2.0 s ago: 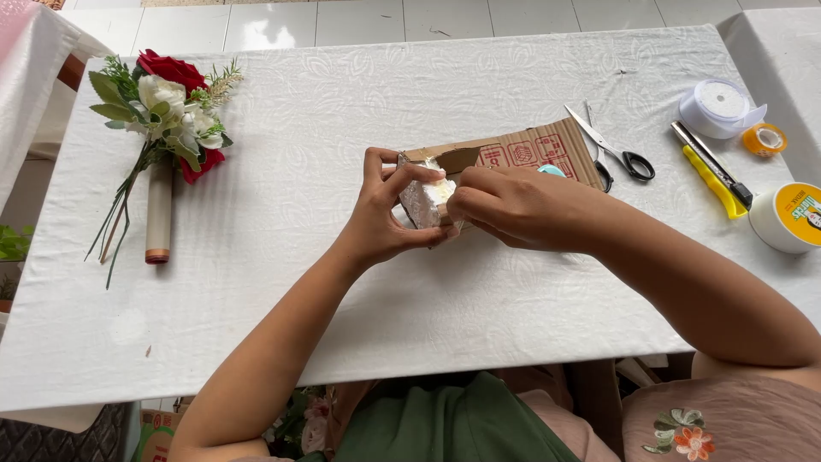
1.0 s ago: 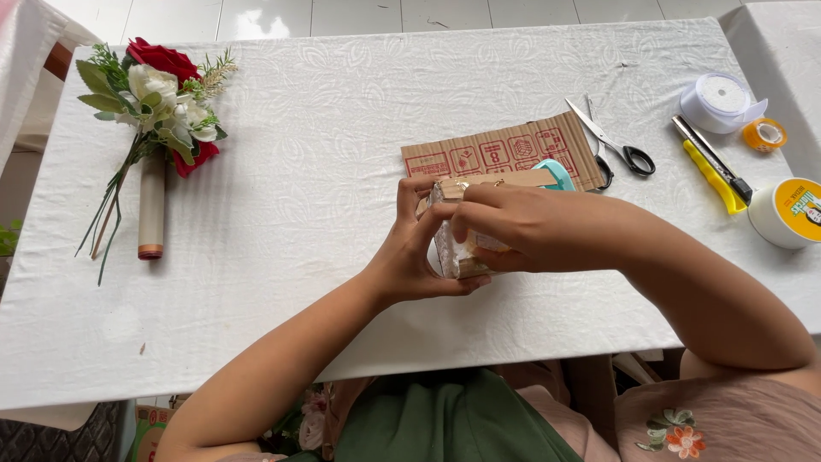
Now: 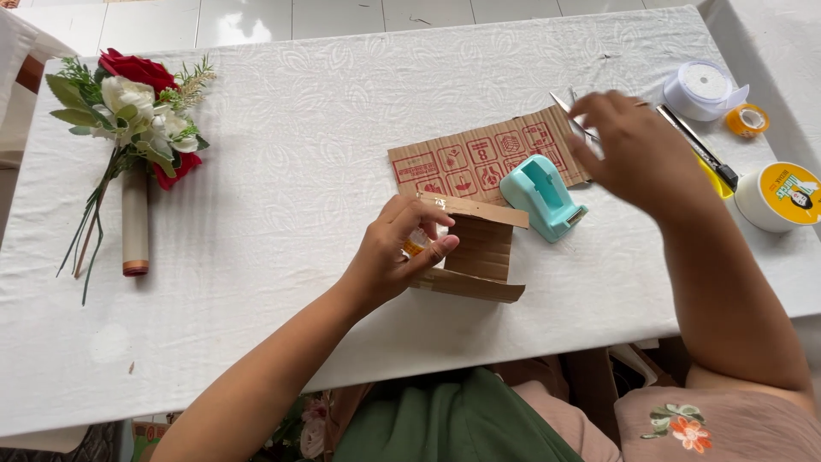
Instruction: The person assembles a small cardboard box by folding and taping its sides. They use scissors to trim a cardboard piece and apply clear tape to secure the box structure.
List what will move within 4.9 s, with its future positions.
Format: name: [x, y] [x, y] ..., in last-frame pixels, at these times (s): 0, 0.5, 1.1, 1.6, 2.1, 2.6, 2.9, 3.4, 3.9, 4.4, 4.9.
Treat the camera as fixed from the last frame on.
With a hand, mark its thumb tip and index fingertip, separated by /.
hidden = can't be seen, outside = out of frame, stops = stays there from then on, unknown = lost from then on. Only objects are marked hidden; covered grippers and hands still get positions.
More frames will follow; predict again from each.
small clear tape roll with yellow core: [414, 244] [424, 239] [427, 241] [431, 239] [433, 234] [447, 244] [444, 239] [444, 240] [444, 240] [436, 232] [332, 215]
black-handled scissors: [573, 118] [594, 135] [630, 138] [586, 220] [539, 262] [502, 271] [501, 272] [494, 276] [485, 275] [485, 272] [631, 145]
left hand: [452, 241]/[449, 229] [451, 259]/[434, 223] [452, 270]/[430, 237] [456, 271]/[429, 236] [463, 260]/[428, 233] [470, 277]/[445, 238] [470, 269]/[435, 238] [470, 269]/[436, 237] [471, 268]/[436, 238] [463, 260]/[439, 226] [353, 230]/[341, 199]
right hand: [571, 139]/[577, 116] [594, 163]/[612, 146] [638, 168]/[641, 134] [629, 256]/[595, 215] [583, 292]/[546, 258] [538, 291]/[498, 265] [535, 291]/[498, 268] [527, 302]/[495, 273] [518, 301]/[488, 271] [517, 300]/[497, 272] [640, 164]/[651, 161]

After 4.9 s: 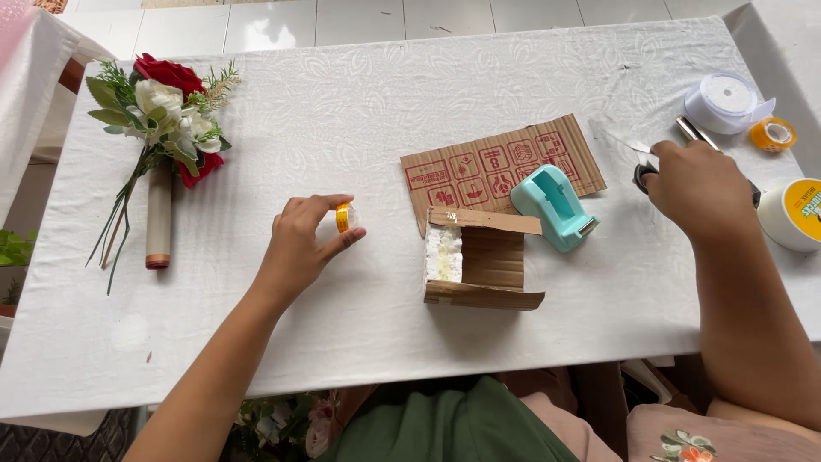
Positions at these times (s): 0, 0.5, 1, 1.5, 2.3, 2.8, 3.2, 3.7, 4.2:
small cardboard box with foam base: [481, 258] [481, 258] [472, 265] [480, 273] [497, 281] [474, 270] [469, 248] [454, 256] [452, 260]
black-handled scissors: [641, 157] [655, 166] stops
teal tape dispenser: [554, 207] [554, 207] [554, 207] [548, 219] [604, 179] [620, 177] stops
left hand: [361, 233]/[351, 202] [359, 233]/[355, 201] [428, 306]/[440, 288] [429, 302]/[441, 293] [495, 265]/[504, 231] [472, 229]/[452, 200] [485, 283]/[478, 222] [456, 288]/[448, 227] [452, 297]/[445, 238]
right hand: [653, 175]/[665, 173] [550, 201]/[519, 190] [484, 228]/[462, 240] [516, 194]/[489, 189] [577, 180]/[608, 132] [523, 295]/[531, 271] [516, 270]/[514, 264] [470, 296]/[468, 290] [469, 297]/[481, 298]

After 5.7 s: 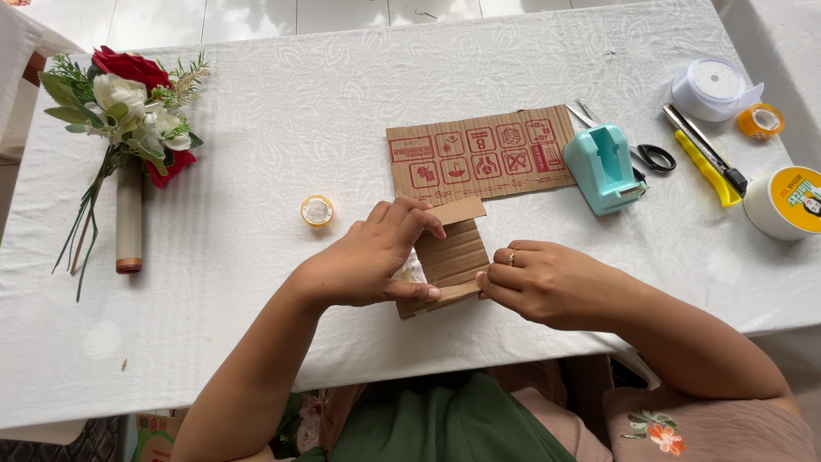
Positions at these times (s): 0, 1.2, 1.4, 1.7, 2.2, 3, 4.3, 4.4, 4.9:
small cardboard box with foam base: [444, 258] [491, 307] [495, 311] [490, 314] [486, 264] [451, 197] [330, 111] [322, 104] [405, 133]
cardboard sheet with red printed symbols: [481, 155] [481, 155] [481, 155] [481, 155] [481, 155] [481, 155] [485, 150] [505, 110] [469, 220]
left hand: [439, 295]/[434, 238] [480, 275]/[469, 214] [489, 276]/[482, 216] [478, 268]/[470, 219] [463, 222]/[456, 183] [480, 245]/[406, 152] [295, 126]/[283, 106] [282, 117]/[266, 107] [349, 146]/[369, 127]
right hand: [486, 287]/[498, 288] [471, 258]/[472, 269] [471, 262]/[473, 273] [484, 234]/[483, 214] [539, 158]/[509, 147] [483, 230]/[473, 173] [542, 154]/[577, 92] [578, 115]/[617, 57] [575, 195]/[582, 209]

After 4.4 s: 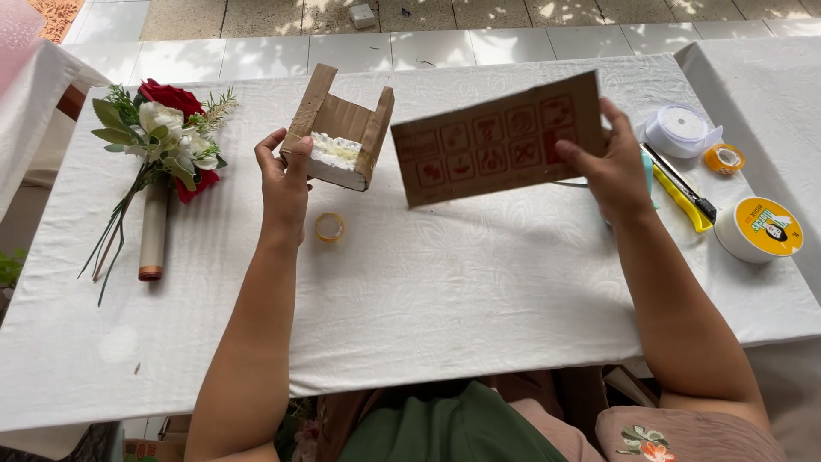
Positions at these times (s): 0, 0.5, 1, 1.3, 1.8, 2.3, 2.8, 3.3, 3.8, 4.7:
small cardboard box with foam base: [339, 132] [412, 157] [384, 185] [390, 204] [430, 232] [423, 235] [441, 242] [440, 239] [360, 160] [350, 154]
teal tape dispenser: [645, 177] [645, 177] [645, 177] [645, 177] [645, 177] [645, 177] [645, 177] [645, 177] [645, 177] [617, 186]
cardboard sheet with red printed symbols: [498, 141] [465, 233] [472, 146] [451, 159] [492, 212] [493, 213] [488, 214] [483, 214] [524, 166] [449, 232]
left hand: [305, 141]/[289, 134] [364, 166]/[380, 152] [346, 161]/[340, 153] [374, 169]/[343, 157] [461, 236]/[421, 194] [458, 243]/[437, 205] [423, 208]/[411, 190] [420, 199]/[413, 185] [340, 173]/[314, 153] [418, 203]/[417, 175]
right hand: [560, 147]/[592, 101] [559, 214]/[565, 226] [573, 158]/[572, 161] [558, 181]/[545, 181] [509, 188]/[513, 174] [519, 196]/[523, 186] [516, 185]/[515, 157] [514, 187]/[514, 159] [565, 151]/[567, 129] [604, 159]/[624, 138]

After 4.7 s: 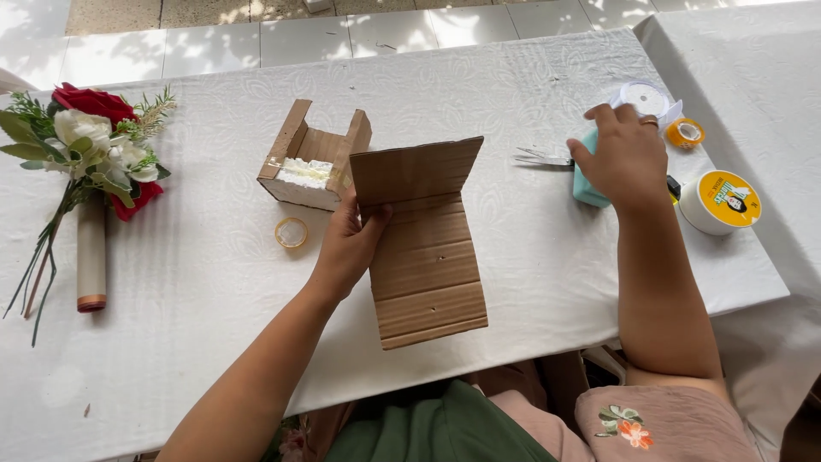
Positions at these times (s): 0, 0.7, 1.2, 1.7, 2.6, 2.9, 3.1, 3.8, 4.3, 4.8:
black-handled scissors: [552, 159] [552, 159] [552, 159] [571, 163] [474, 232] [476, 239] [478, 240] [476, 234] [471, 236] [464, 240]
teal tape dispenser: [589, 173] [592, 153] [578, 99] [574, 109] stops
cardboard sheet with red printed symbols: [421, 237] [415, 226] [419, 227] [409, 231] [390, 216] [399, 222] stops
left hand: [387, 205]/[383, 175] [387, 208]/[381, 173] [389, 208]/[378, 170] [376, 200]/[373, 173] [362, 196]/[346, 164] [368, 200]/[350, 178] [368, 200]/[351, 178] [367, 201]/[350, 181] [391, 223]/[364, 161] [394, 230]/[370, 163]
right hand: [574, 144]/[593, 121] [564, 175]/[611, 128] [578, 124]/[606, 81] [598, 186]/[591, 167] [510, 270]/[491, 244] [504, 277]/[488, 248] [506, 278]/[488, 250] [504, 275]/[493, 249] [502, 275]/[491, 250] [490, 265]/[484, 254]

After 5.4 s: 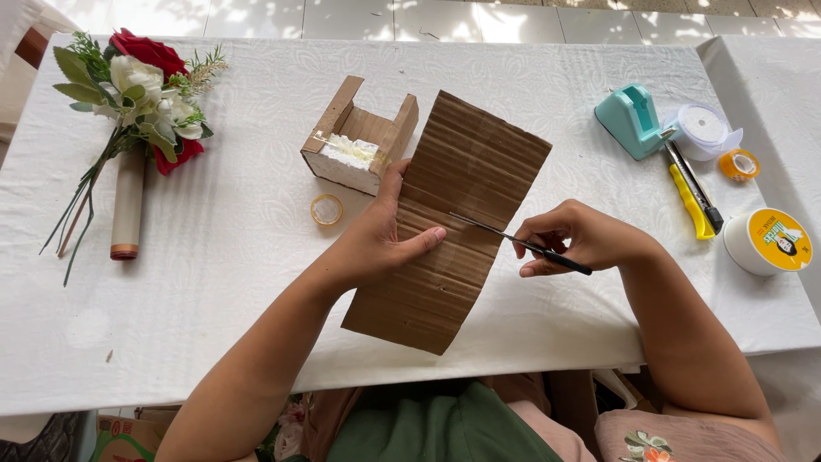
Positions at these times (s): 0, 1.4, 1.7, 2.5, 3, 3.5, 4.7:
black-handled scissors: [520, 241] [512, 256] [508, 254] [516, 255] [512, 252] [510, 252] [569, 264]
cardboard sheet with red printed symbols: [449, 222] [457, 242] [455, 237] [466, 240] [479, 240] [480, 246] [452, 237]
left hand: [443, 229]/[424, 160] [456, 247]/[447, 176] [450, 244]/[441, 174] [455, 238]/[434, 164] [451, 234]/[447, 243] [459, 235]/[456, 243] [440, 224]/[392, 237]
right hand: [524, 278]/[520, 260] [511, 297]/[530, 278] [514, 289]/[526, 266] [514, 288]/[503, 249] [504, 293]/[497, 251] [500, 293]/[491, 256] [595, 306]/[567, 290]

